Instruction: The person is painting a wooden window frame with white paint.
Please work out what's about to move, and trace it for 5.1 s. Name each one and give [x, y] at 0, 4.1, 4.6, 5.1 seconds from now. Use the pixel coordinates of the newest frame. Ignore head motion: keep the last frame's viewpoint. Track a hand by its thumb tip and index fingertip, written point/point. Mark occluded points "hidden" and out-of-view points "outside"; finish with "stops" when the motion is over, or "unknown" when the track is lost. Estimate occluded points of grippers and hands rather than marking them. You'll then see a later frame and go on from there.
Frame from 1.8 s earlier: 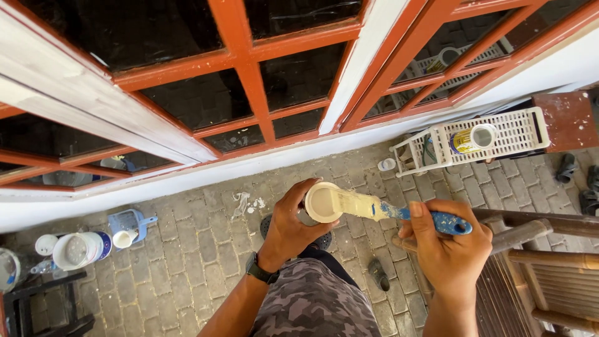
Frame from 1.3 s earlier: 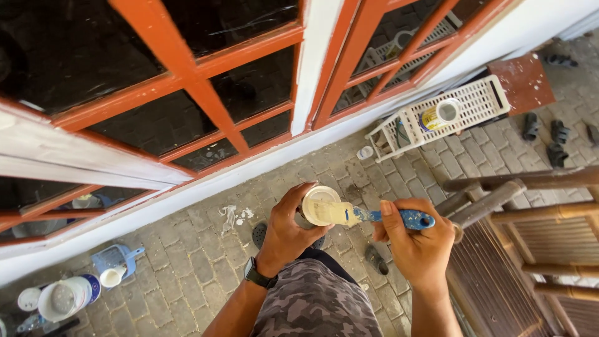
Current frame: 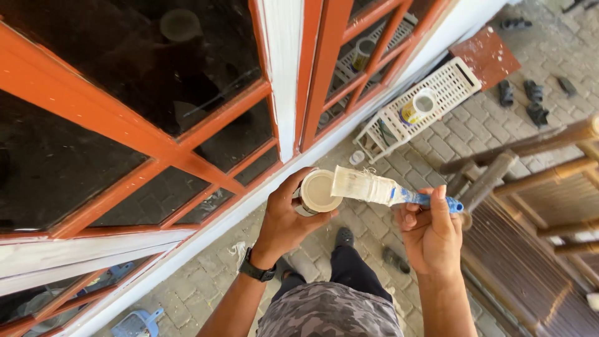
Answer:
small can of white paint: [316, 193] hidden hidden [257, 109]

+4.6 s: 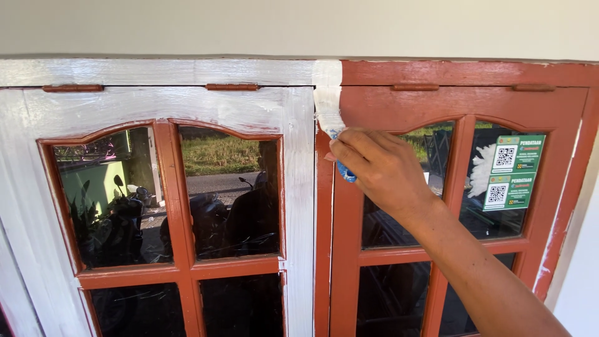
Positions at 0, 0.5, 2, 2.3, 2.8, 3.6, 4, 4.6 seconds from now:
small can of white paint: hidden [298, 333] outside outside outside outside outside outside
paintbrush with blue handle: [334, 131] [334, 153] [336, 196] [338, 210] [340, 231] [342, 276] [343, 299] [340, 332]
right hand: [339, 158]/[336, 144] [338, 176]/[334, 165] [338, 222]/[337, 208] [336, 234]/[339, 220] [336, 255]/[341, 241] [340, 301]/[345, 285] [342, 325]/[345, 308] outside

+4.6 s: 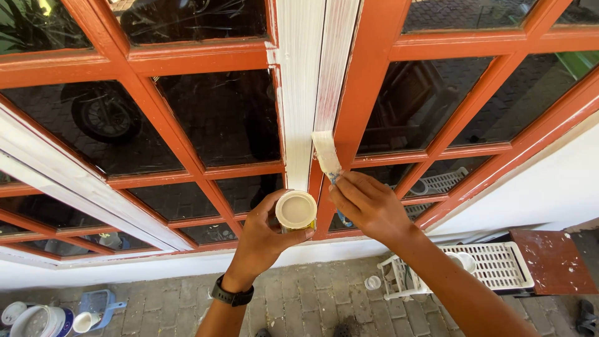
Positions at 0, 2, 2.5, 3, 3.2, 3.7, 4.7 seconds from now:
small can of white paint: [296, 212] hidden hidden [284, 191] [291, 200] [300, 252] [306, 250]
paintbrush with blue handle: [334, 176] outside hidden [481, 20] [431, 146] [366, 237] [346, 221]
right hand: [338, 199]/[335, 187] outside unknown

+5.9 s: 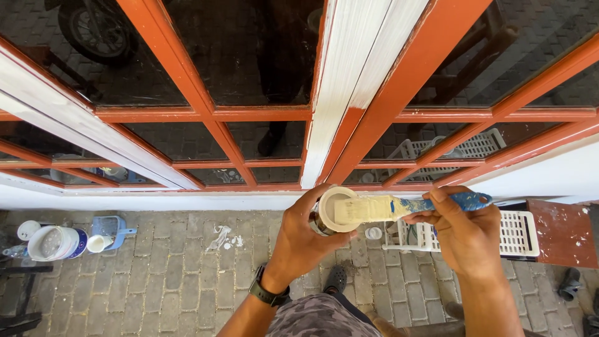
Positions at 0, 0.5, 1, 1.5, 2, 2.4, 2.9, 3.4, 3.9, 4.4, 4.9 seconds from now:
small can of white paint: [335, 210] [332, 208] [330, 206] [322, 205] [300, 210] [290, 213] [286, 216] [285, 222] [281, 232] [273, 234] [279, 234]
paintbrush with blue handle: [408, 206] [406, 215] [389, 217] [369, 183] [363, 145] [361, 150] [359, 167] [350, 179] [339, 193] [330, 204] [340, 185]
left hand: [356, 238]/[341, 188] [351, 233]/[330, 182] [345, 230]/[329, 184] [338, 226]/[321, 186] [316, 231]/[298, 191] [306, 233]/[287, 194] [300, 238]/[281, 195] [298, 243]/[280, 201] [293, 254]/[275, 210] [285, 254]/[267, 213] [292, 254]/[273, 213]
right hand: [443, 193]/[434, 191] [440, 219]/[434, 212] [399, 233]/[405, 214] [374, 201]/[363, 203] [366, 160]/[351, 165] [365, 161]/[351, 172] [361, 177]/[350, 185] [352, 188]/[341, 197] [341, 202]/[332, 211] [330, 211]/[322, 213] [343, 190]/[333, 196]

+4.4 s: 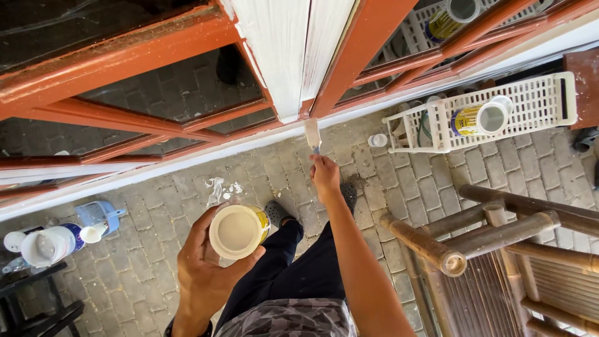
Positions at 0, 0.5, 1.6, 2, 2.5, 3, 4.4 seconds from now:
small can of white paint: [238, 231] [243, 232] [254, 227] [259, 219] [256, 220] [247, 222] [231, 246]
paintbrush with blue handle: [315, 147] [319, 130] [339, 123] [342, 135] [314, 130] [305, 112] [302, 141]
left hand: [258, 251]/[224, 206] [265, 253]/[229, 206] [276, 246]/[243, 203] [282, 239]/[248, 195] [278, 240]/[242, 196] [273, 242]/[233, 199] [257, 259]/[214, 226]
right hand: [316, 155]/[309, 159] [323, 136]/[313, 145] [358, 150]/[323, 151] [357, 171]/[324, 169] [326, 154]/[321, 175] [316, 138]/[300, 147] [305, 152]/[301, 161]

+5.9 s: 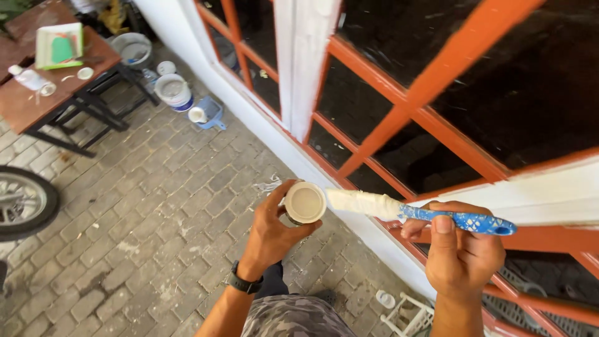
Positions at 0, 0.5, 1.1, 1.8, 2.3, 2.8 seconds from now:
small can of white paint: [303, 204] [296, 213] [309, 209] [331, 209] [354, 213] [389, 234]
paintbrush with blue handle: [412, 213] [337, 202] [358, 206] [393, 200] [391, 214] [455, 252]
left hand: [319, 224]/[299, 181] [312, 235]/[292, 187] [324, 234]/[312, 184] [342, 237]/[336, 186] [362, 241]/[358, 190] [394, 259]/[393, 213]
right hand: [440, 216]/[435, 206] [343, 196]/[348, 195] [365, 199]/[367, 202] [403, 193]/[408, 198] [400, 206]/[402, 209] [483, 252]/[474, 253]

